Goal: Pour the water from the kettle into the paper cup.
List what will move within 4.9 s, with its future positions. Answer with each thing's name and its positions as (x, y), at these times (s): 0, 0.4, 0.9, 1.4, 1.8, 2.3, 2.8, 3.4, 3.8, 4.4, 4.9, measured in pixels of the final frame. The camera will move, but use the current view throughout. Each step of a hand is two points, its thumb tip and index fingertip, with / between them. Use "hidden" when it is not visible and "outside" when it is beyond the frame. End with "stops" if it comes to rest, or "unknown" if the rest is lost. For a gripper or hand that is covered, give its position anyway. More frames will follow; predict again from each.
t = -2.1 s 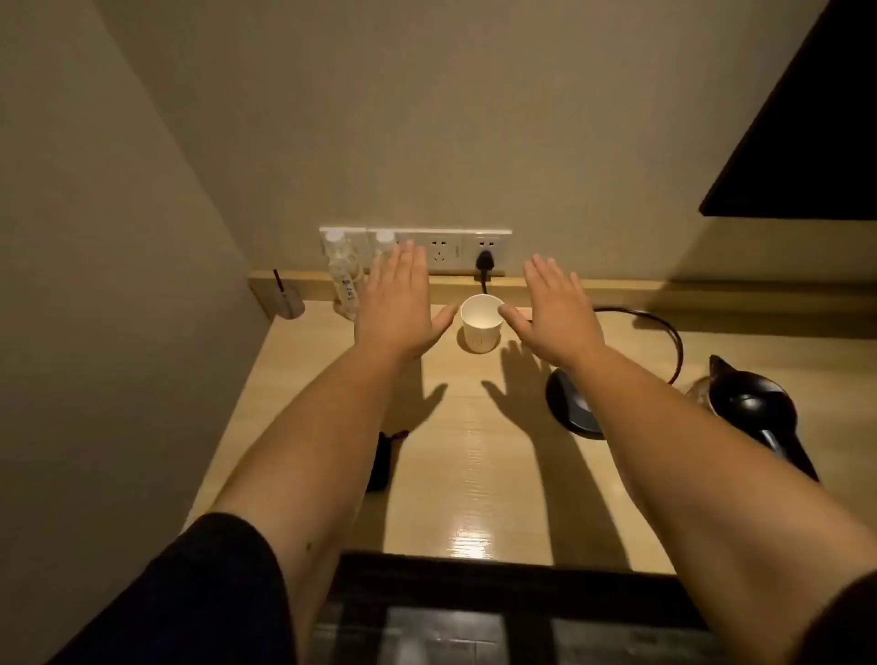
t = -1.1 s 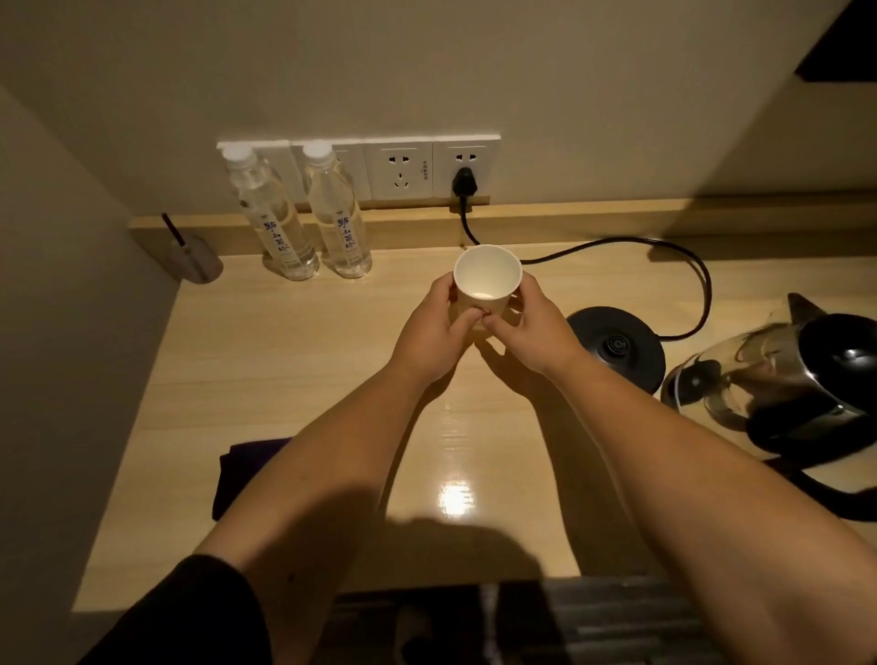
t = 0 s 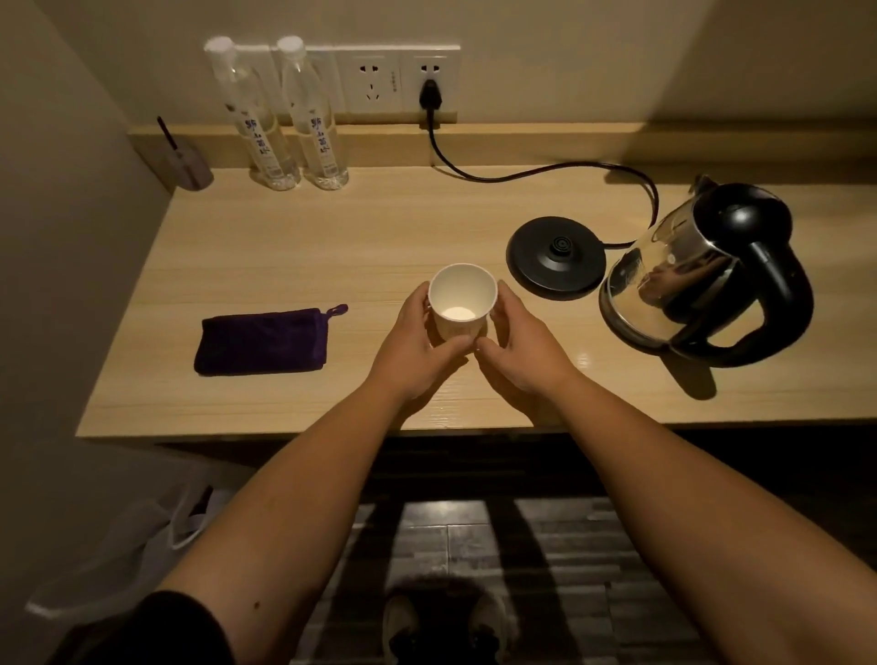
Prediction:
steel electric kettle with black handle: (699, 274) (699, 274) (696, 277) (609, 294) (601, 284) (608, 283) (615, 274) (620, 270) (623, 266) (620, 263) (610, 291)
left hand: (476, 335)/(434, 278) (481, 336)/(445, 284) (481, 338)/(450, 286) (481, 331)/(443, 282) (480, 331)/(446, 284) stops
right hand: (469, 336)/(492, 276) (757, 282)/(807, 225) (756, 287)/(779, 282) (665, 265)/(682, 228) (596, 240)/(597, 198) (551, 231)/(554, 197) (541, 223)/(546, 184) (537, 226)/(546, 189) (537, 219)/(546, 183) (529, 214)/(540, 180) (669, 260)/(684, 219)

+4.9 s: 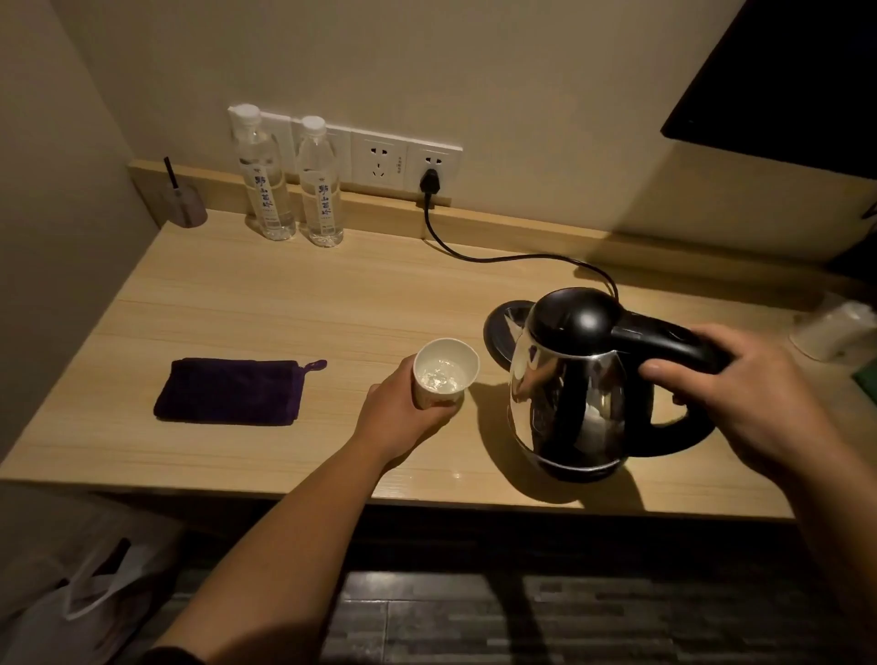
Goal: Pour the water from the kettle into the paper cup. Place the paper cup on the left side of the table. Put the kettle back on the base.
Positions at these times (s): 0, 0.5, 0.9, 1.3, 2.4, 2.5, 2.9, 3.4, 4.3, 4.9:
white paper cup: (444, 373) (441, 373) (441, 371) (444, 373) (403, 249) (403, 241) stops
steel electric kettle with black handle: (582, 384) (688, 399) (672, 397) (655, 398) (655, 398) (655, 398) (655, 398) (655, 398) (655, 398) (665, 393)
left hand: (460, 406)/(430, 358) (456, 406)/(431, 357) (454, 405)/(428, 357) (458, 407)/(433, 355) (399, 273)/(394, 234) (400, 263)/(395, 227) (399, 257)/(395, 226) (396, 266)/(381, 231) (424, 358)/(404, 329) (425, 356)/(406, 324)
right hand: (641, 373)/(654, 340) (756, 420)/(777, 408) (736, 423)/(755, 411) (656, 410)/(678, 368) (398, 274)/(418, 242) (398, 264)/(419, 231) (395, 258)/(418, 227) (413, 271)/(443, 234) (757, 405)/(801, 366) (728, 419)/(742, 415)

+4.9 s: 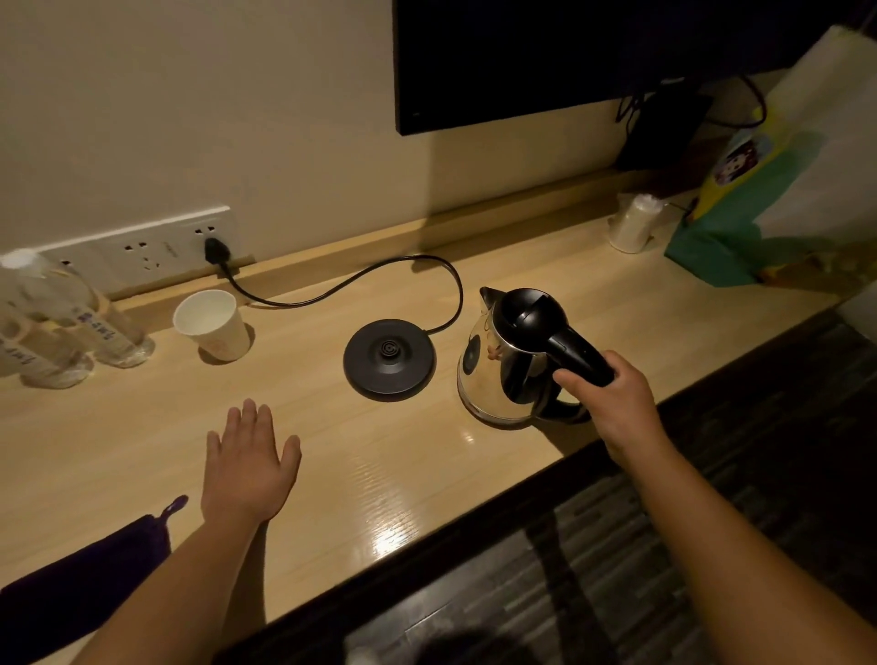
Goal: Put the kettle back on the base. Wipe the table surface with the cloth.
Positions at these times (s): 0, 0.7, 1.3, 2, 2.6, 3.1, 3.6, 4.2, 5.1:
steel electric kettle with black handle: (515, 358) (412, 314) (392, 324) stops
purple cloth: (79, 585) (79, 585) (79, 585) (79, 585) (79, 585) (79, 585) (79, 585) (67, 595) outside
left hand: (289, 434)/(259, 407) (290, 432)/(259, 403) (289, 433)/(258, 402) (286, 427)/(258, 401) (280, 459)/(241, 421) (147, 570)/(77, 538) outside outside outside
right hand: (556, 373)/(568, 361) (448, 316)/(462, 301) (415, 325)/(430, 313) (403, 330)/(426, 273) (342, 445)/(345, 388) (234, 522)/(236, 452) (30, 636)/(64, 550) outside outside

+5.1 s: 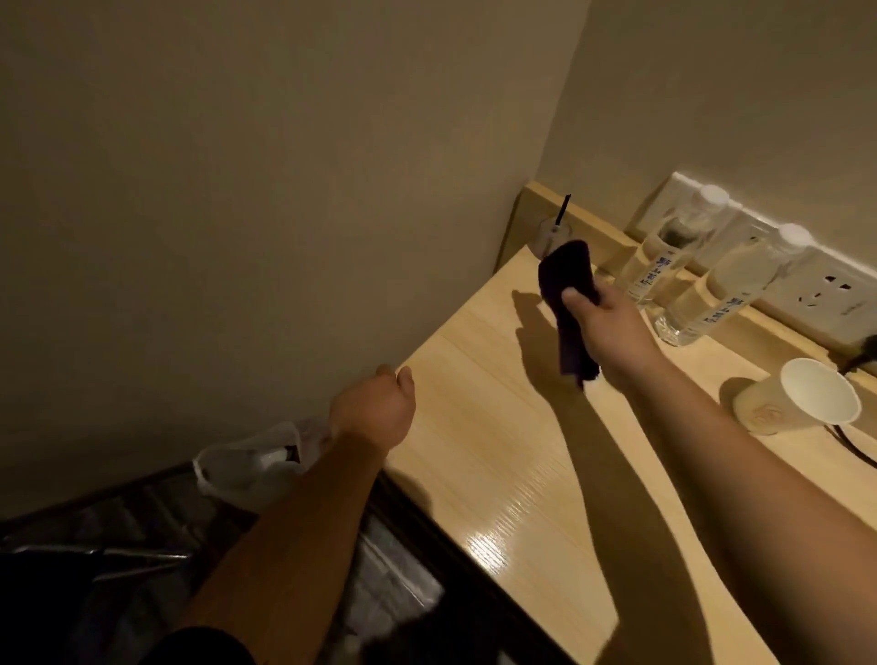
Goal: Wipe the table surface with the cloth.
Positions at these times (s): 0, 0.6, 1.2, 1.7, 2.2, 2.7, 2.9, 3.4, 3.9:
purple cloth: (569, 308) (486, 427) (530, 570) (585, 318) (567, 583) (685, 562) (725, 346) (649, 455) outside
right hand: (567, 288)/(561, 283) (463, 460)/(461, 414) (553, 554)/(519, 536) (566, 335)/(570, 304) (535, 631)/(536, 568) (724, 539)/(690, 520) (720, 383)/(719, 357) (623, 481)/(627, 437) outside/(608, 654)

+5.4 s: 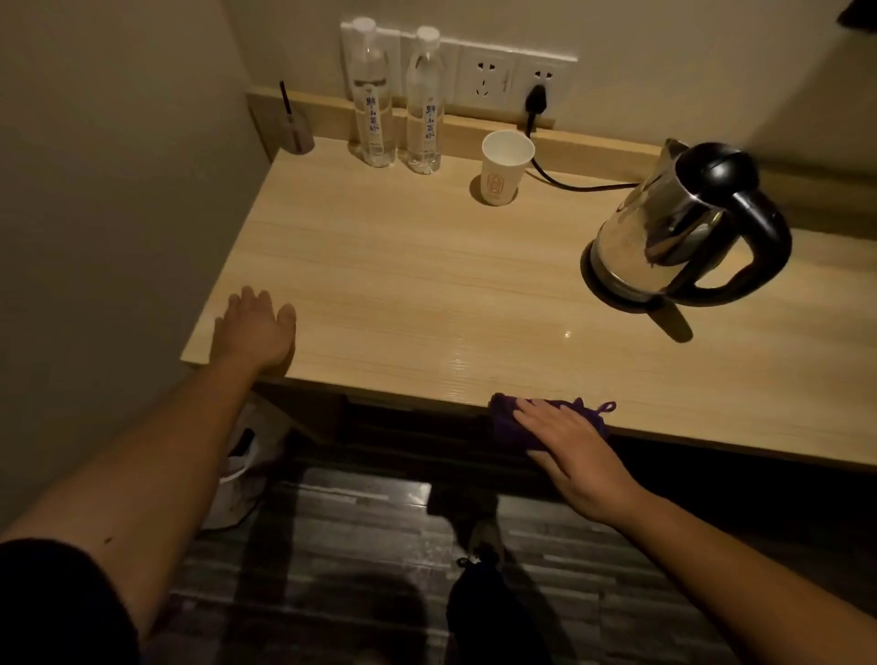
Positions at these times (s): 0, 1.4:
purple cloth: (545, 422) (413, 294)
left hand: (285, 307)/(258, 300) (344, 338)/(364, 317)
right hand: (527, 450)/(512, 411) (440, 314)/(441, 313)

